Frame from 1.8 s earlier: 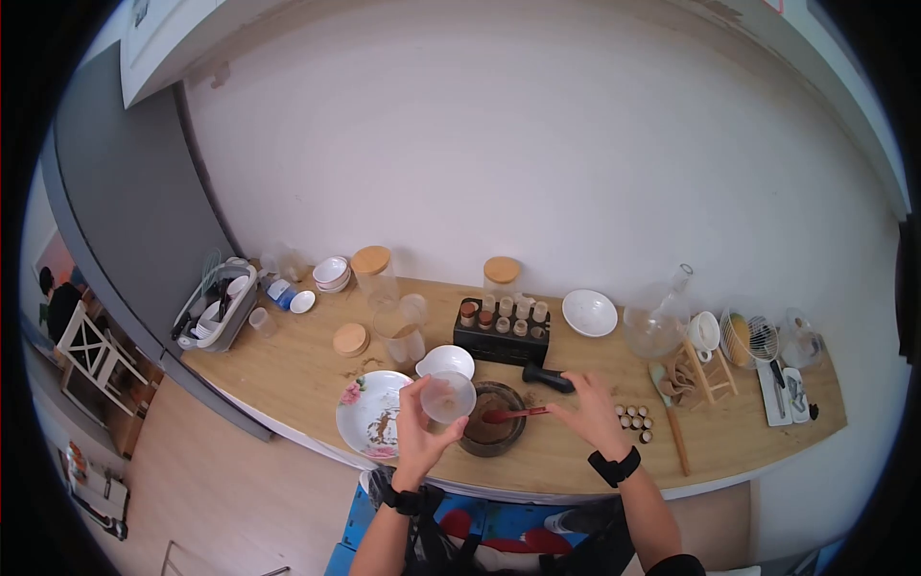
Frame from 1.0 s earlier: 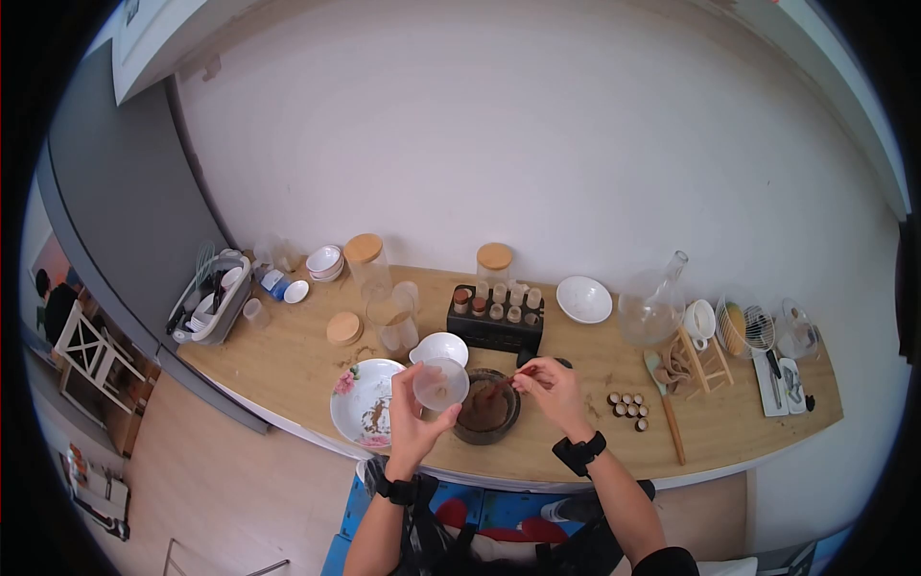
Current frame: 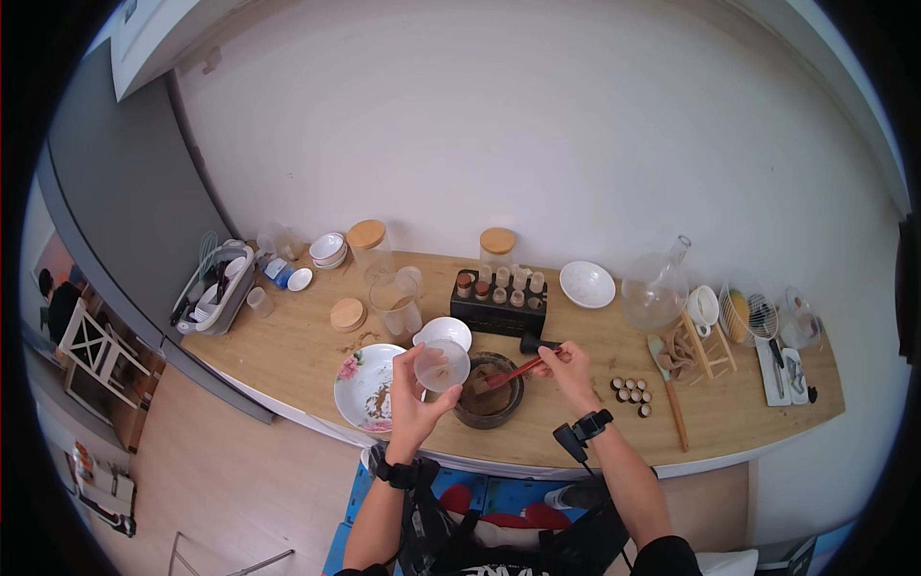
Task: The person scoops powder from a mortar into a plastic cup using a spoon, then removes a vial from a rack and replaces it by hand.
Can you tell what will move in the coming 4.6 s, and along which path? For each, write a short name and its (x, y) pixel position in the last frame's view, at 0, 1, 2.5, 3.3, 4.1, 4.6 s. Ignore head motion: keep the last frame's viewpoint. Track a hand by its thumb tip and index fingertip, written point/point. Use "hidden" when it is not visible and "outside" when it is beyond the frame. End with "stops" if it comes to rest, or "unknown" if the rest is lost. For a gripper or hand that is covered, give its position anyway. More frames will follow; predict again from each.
red spoon: (518, 370) (491, 344) (518, 387) (542, 343) (486, 355) (490, 357)
right hand: (543, 348)/(549, 355) (520, 300)/(533, 306) (532, 362)/(544, 368) (574, 313)/(580, 320) (520, 301)/(536, 308) (512, 304)/(531, 310)

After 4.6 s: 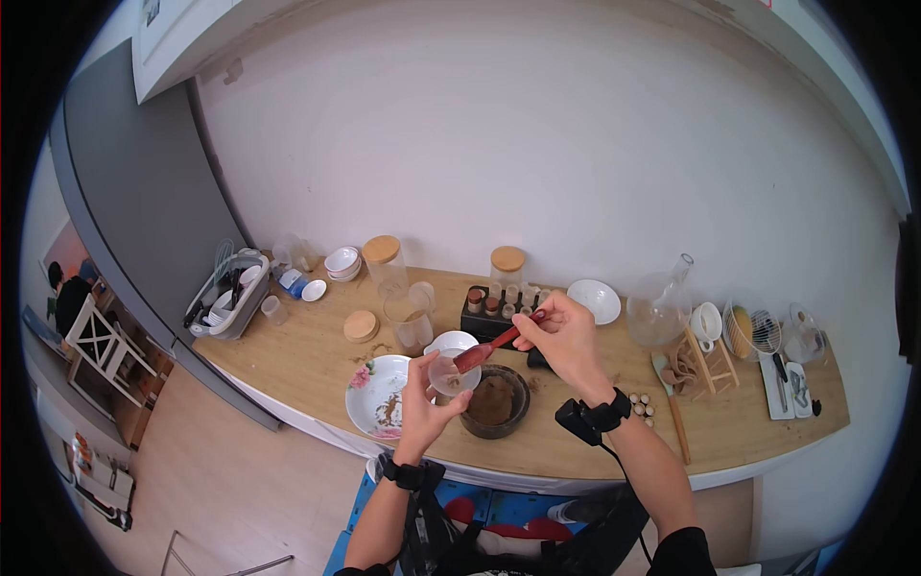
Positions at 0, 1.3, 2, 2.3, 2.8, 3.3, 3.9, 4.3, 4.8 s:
red spoon: (499, 340) (518, 371) (523, 379) (538, 338) (503, 334) (492, 340) (521, 363) (515, 384) (524, 379)
right hand: (520, 316)/(537, 322) (532, 356)/(545, 358) (546, 355)/(553, 360) (568, 308)/(575, 314) (526, 308)/(538, 313) (516, 321)/(531, 321) (539, 351)/(550, 353) (530, 369)/(539, 371) (554, 357)/(559, 361)

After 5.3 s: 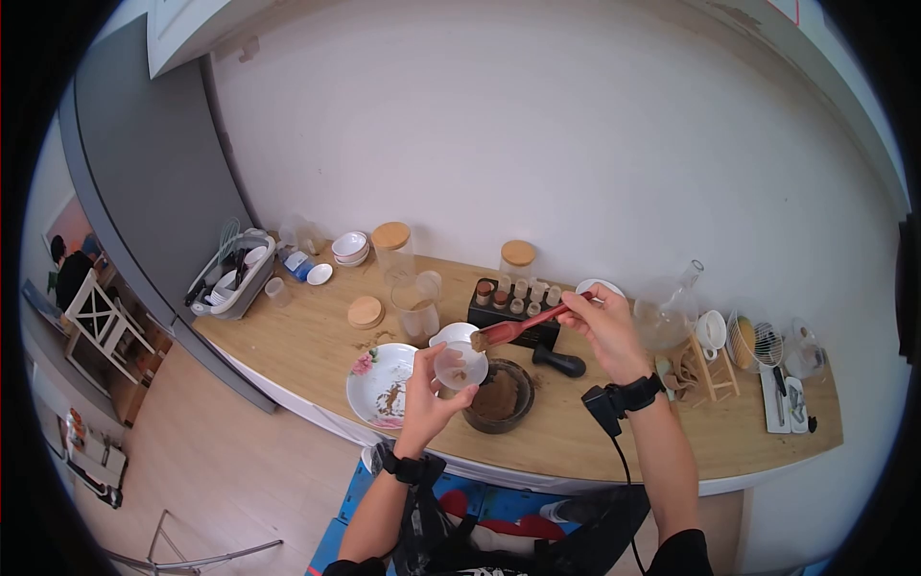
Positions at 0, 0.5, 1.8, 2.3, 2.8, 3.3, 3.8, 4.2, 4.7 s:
red spoon: (531, 323) (513, 330) (535, 369) (523, 386) (538, 326) (505, 331) (486, 355) (500, 354) (539, 397)
right hand: (570, 292)/(577, 299) (537, 309)/(549, 313) (549, 358)/(560, 363) (547, 367)/(554, 371) (578, 298)/(585, 304) (533, 311)/(545, 315) (507, 345)/(519, 343) (516, 347)/(529, 345) (540, 399)/(548, 395)

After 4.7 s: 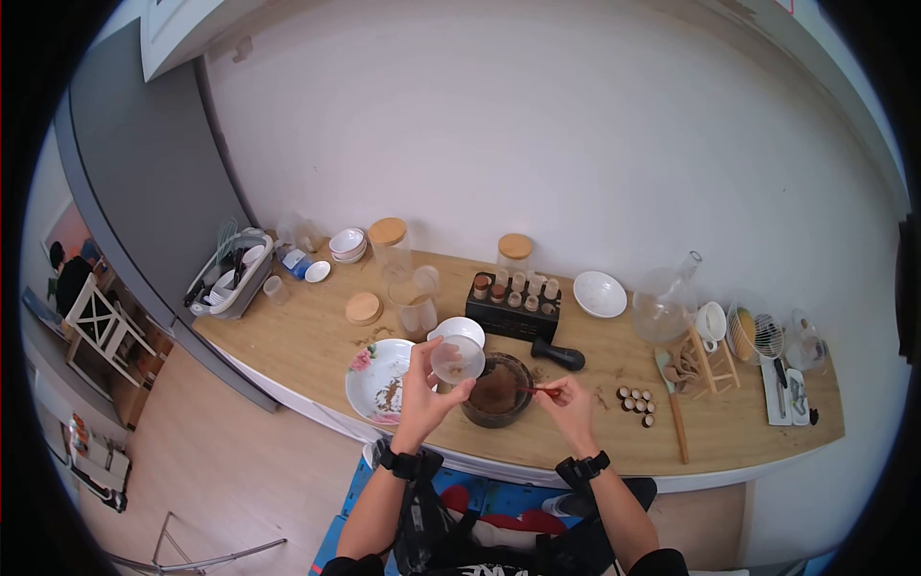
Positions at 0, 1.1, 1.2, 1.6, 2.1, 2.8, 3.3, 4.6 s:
clear plastic funnel: hidden (435, 356) (410, 354) (401, 387) (400, 386) (397, 389) stops
clear glass vial: hidden (466, 380) (467, 376) (481, 355) (484, 342) (486, 343) (486, 343) (478, 348)
right hand: (539, 393)/(547, 389) (456, 391)/(464, 375) (458, 387)/(469, 374) (473, 351)/(485, 351) (475, 338)/(490, 336) (482, 338)/(491, 338) (484, 335)/(487, 339) (470, 357)/(481, 345)

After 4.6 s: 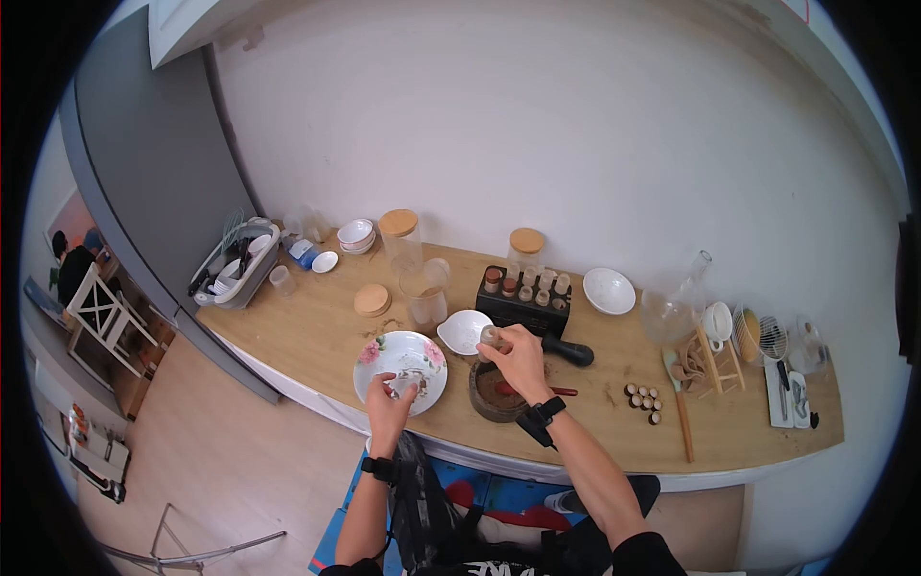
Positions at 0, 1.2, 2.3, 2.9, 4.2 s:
clear glass vial: (492, 341) (465, 332) (396, 261) (397, 267) (403, 260)
left hand: (414, 392)/(393, 384) (445, 342)/(466, 335) (408, 260)/(391, 248) (407, 270)/(392, 258) (416, 258)/(401, 248)
right hand: (483, 350)/(495, 339) (629, 355)/(623, 355) (572, 396)/(572, 401) stops

